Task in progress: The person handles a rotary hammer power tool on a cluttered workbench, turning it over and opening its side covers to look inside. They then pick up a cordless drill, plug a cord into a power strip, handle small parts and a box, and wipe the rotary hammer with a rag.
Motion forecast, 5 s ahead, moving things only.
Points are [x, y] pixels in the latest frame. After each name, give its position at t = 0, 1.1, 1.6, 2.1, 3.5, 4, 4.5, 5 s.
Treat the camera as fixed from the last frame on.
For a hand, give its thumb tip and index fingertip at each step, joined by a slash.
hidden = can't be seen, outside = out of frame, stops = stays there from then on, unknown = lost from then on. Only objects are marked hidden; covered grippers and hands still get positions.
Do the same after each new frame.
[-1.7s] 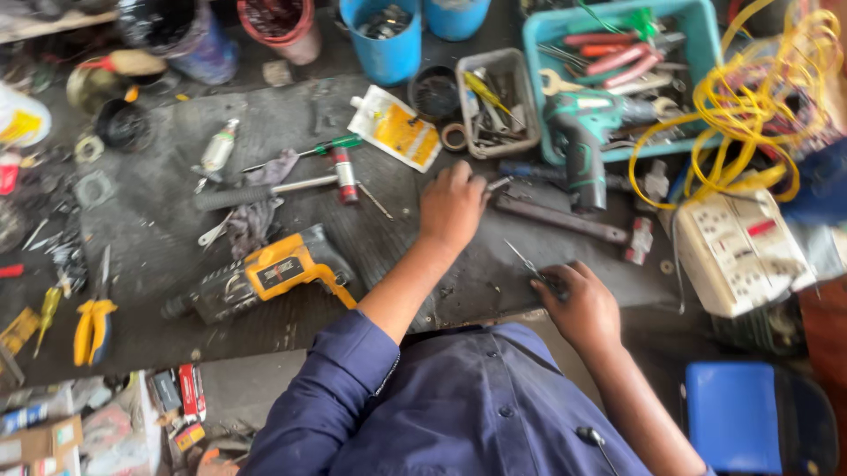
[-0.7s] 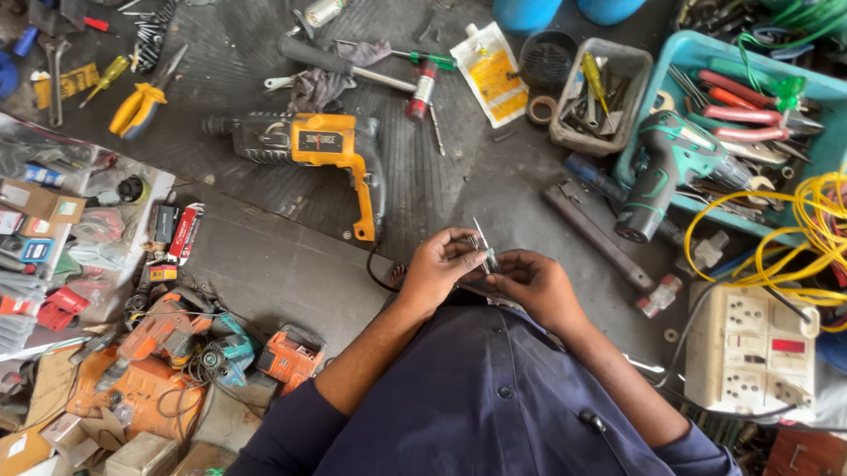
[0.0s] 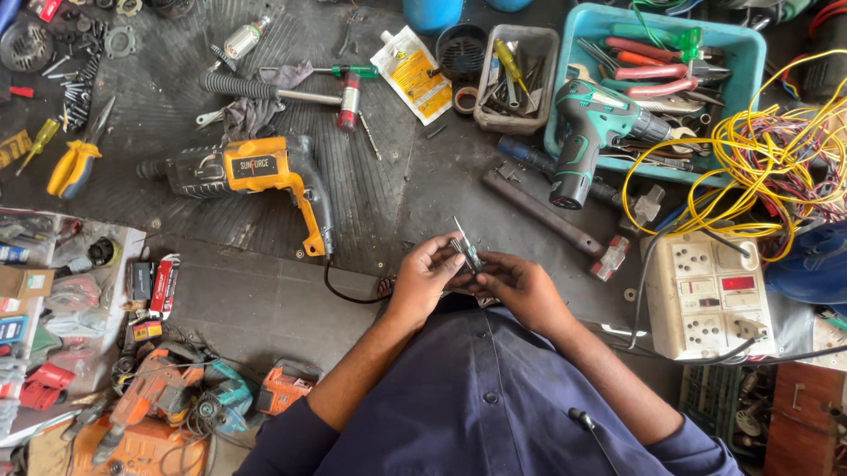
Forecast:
orange and black rotary hammer: [246, 168] [246, 168] [246, 168] [247, 166] [340, 195] [360, 199] [375, 198] [367, 201]
small metal gear part: [459, 247] [492, 95] hidden hidden hidden hidden hidden hidden
thin metal shaft with round base: [471, 255] [488, 114] [55, 19] hidden hidden hidden hidden hidden
yellow screwdriver: [40, 140] [40, 140] [40, 140] [40, 140] [40, 140] [43, 127] [34, 139] [34, 118]
left hand: [459, 257]/[463, 236] [498, 95]/[499, 75] [80, 3]/outside outside [88, 118]/[81, 112] [61, 126]/[57, 124] [37, 158]/[20, 149] [38, 137]/[53, 142]
right hand: [483, 279]/[477, 255] [488, 262]/[492, 245] [492, 255]/[502, 240] [311, 227]/[340, 186] [378, 231]/[416, 209] [394, 234]/[430, 218] [402, 233]/[442, 216] [393, 233]/[429, 216]

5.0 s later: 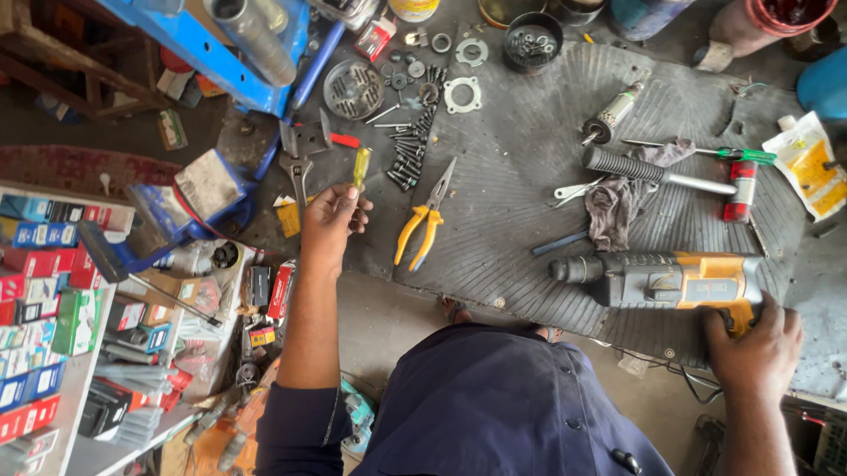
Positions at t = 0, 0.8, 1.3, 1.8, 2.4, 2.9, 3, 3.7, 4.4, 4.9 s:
orange and black rotary hammer: [686, 282] [682, 282] [673, 284] [712, 287] [736, 291] [698, 284] [698, 284] [688, 282] [704, 281] [704, 281]
yellow screwdriver: [360, 172] [373, 159] stops
adjustable wrench: [300, 188] [298, 184] [289, 189] [549, 209] outside outside outside outside outside hidden
steel drill bit: [760, 239] [760, 239] [760, 239] [760, 239] [760, 239] [760, 239] [760, 239] [754, 230] [765, 277] [706, 295]
left hand: [356, 190]/[360, 193] [306, 200]/[289, 199] [296, 222]/[277, 216] [538, 243]/[536, 209] [778, 343]/[797, 336] [678, 318]/[692, 304] [670, 310]/[684, 288] [671, 273]/[658, 244] [662, 247]/[656, 227] [728, 311]/[721, 292]
right hand: [707, 317]/[764, 307] [705, 320]/[760, 308] [700, 318]/[758, 295] [735, 346]/[749, 307] outside outside [791, 315]/[816, 273] [762, 250]/[765, 249] [757, 286]/[764, 279] [706, 329]/[712, 318]

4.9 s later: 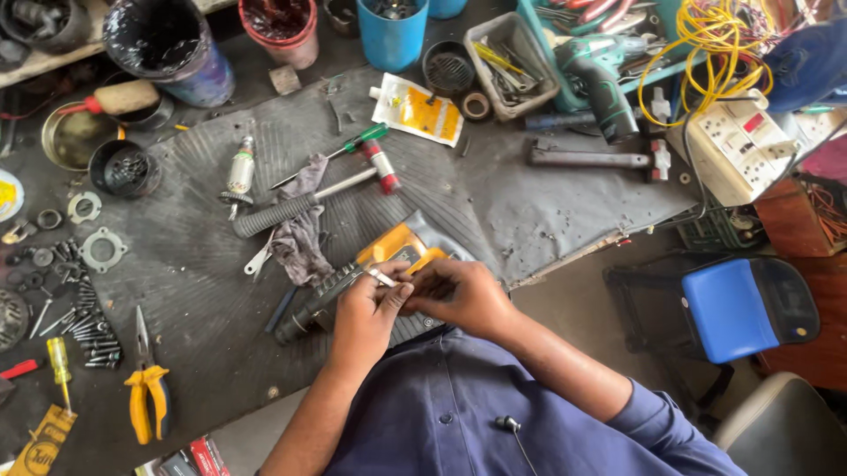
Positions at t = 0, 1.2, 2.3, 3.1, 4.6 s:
red-headed mallet with black grip: [318, 196] [390, 198] [573, 181] stops
grey rag: [300, 238] [300, 238] [298, 232] [365, 279] [215, 272]
long green-handled screwdriver: [348, 147] [348, 147] [348, 148] [400, 264] hidden
left hand: [407, 280]/[404, 263] [385, 281]/[357, 251] [293, 253]/[279, 232] [370, 265]/[350, 249] [217, 272]/[199, 248]
right hand: [415, 299]/[418, 283] [431, 199]/[415, 187] [398, 151]/[389, 137] [418, 268]/[417, 251] outside

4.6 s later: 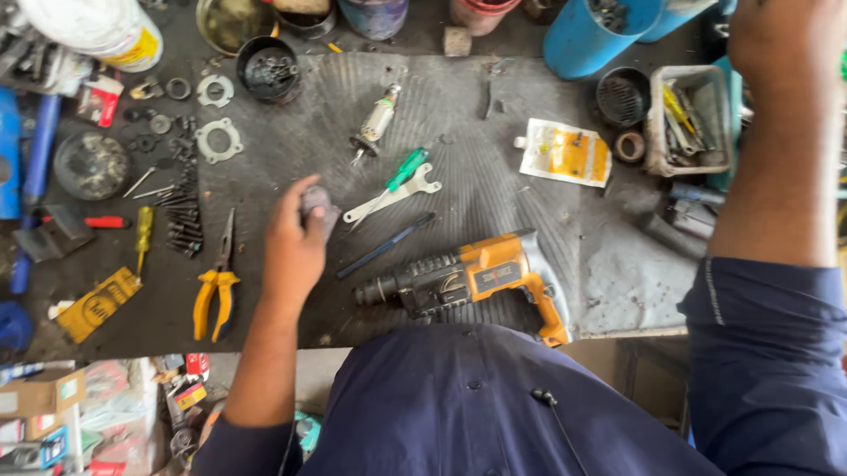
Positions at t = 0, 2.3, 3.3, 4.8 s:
grey rag: [318, 208] [311, 313] [450, 305] [529, 283]
flat silver pin spanner: [392, 197] [392, 197] [476, 291] outside
left hand: [321, 208]/[314, 180] [312, 294]/[299, 271] [442, 304]/[441, 285] [510, 264]/[504, 247]

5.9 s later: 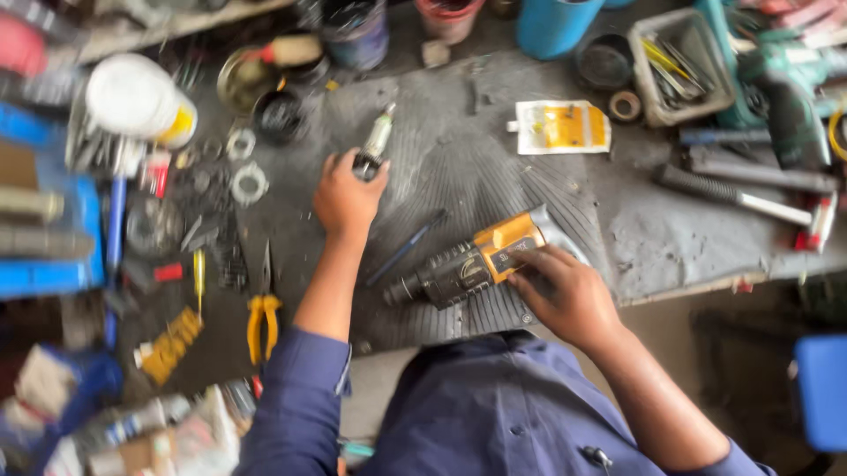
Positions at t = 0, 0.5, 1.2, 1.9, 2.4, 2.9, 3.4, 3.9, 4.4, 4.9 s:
grey rag: [427, 246] [584, 303] outside outside [693, 329] [688, 344] [674, 388] [645, 390] [577, 356] [421, 277]
motor armature: [375, 143] [607, 356] [736, 466] [691, 390] [692, 320] [666, 276] [666, 276] hidden hidden hidden
left hand: [387, 162]/[360, 155] [664, 412]/[691, 359] outside outside [748, 325]/[743, 317] [742, 341]/[727, 334] [705, 364]/[693, 362] [666, 396]/[655, 385] [623, 455]/[576, 406] [428, 296]/[415, 284]
right hand: [513, 282]/[513, 254] [656, 400]/[713, 357] outside outside [843, 301]/[839, 302] outside [765, 322]/[754, 319] [720, 429]/[721, 375] [574, 342]/[551, 330] [494, 327]/[490, 258]

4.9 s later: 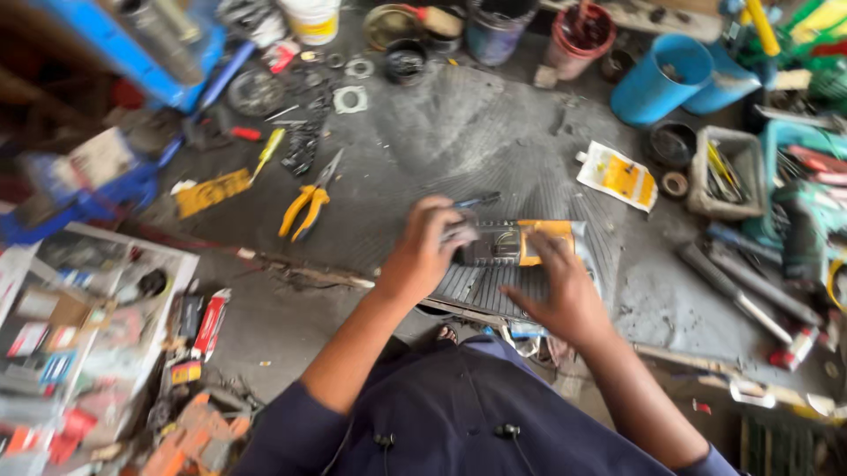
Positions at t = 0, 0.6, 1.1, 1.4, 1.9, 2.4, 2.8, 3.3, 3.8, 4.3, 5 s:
orange and black rotary hammer: [527, 243] [524, 261] [531, 260] [526, 259] [514, 250] [509, 250] stops
grey rag: [457, 234] [446, 207] [397, 157] stops
blue toothbrush: [474, 201] [474, 201] [462, 206] [467, 228] [492, 237] [497, 237] [493, 238] [484, 241] [473, 240] [465, 243] [494, 241]
left hand: [465, 240]/[461, 224] [426, 201]/[436, 199] [448, 209]/[444, 200] [440, 233]/[450, 220] [443, 265]/[473, 238] [446, 269]/[474, 237] [443, 275]/[470, 240] [432, 267]/[462, 239] [417, 240]/[459, 231] [414, 231]/[445, 230] [454, 267]/[478, 242]
right hand: [504, 297]/[528, 237] [496, 276]/[526, 219] [495, 278]/[524, 220] [495, 278]/[532, 217] [494, 277]/[539, 216] [493, 275]/[541, 214] [493, 275]/[542, 213] [494, 275]/[539, 215] [492, 276]/[546, 213] [494, 275]/[540, 213] [497, 273]/[530, 221]

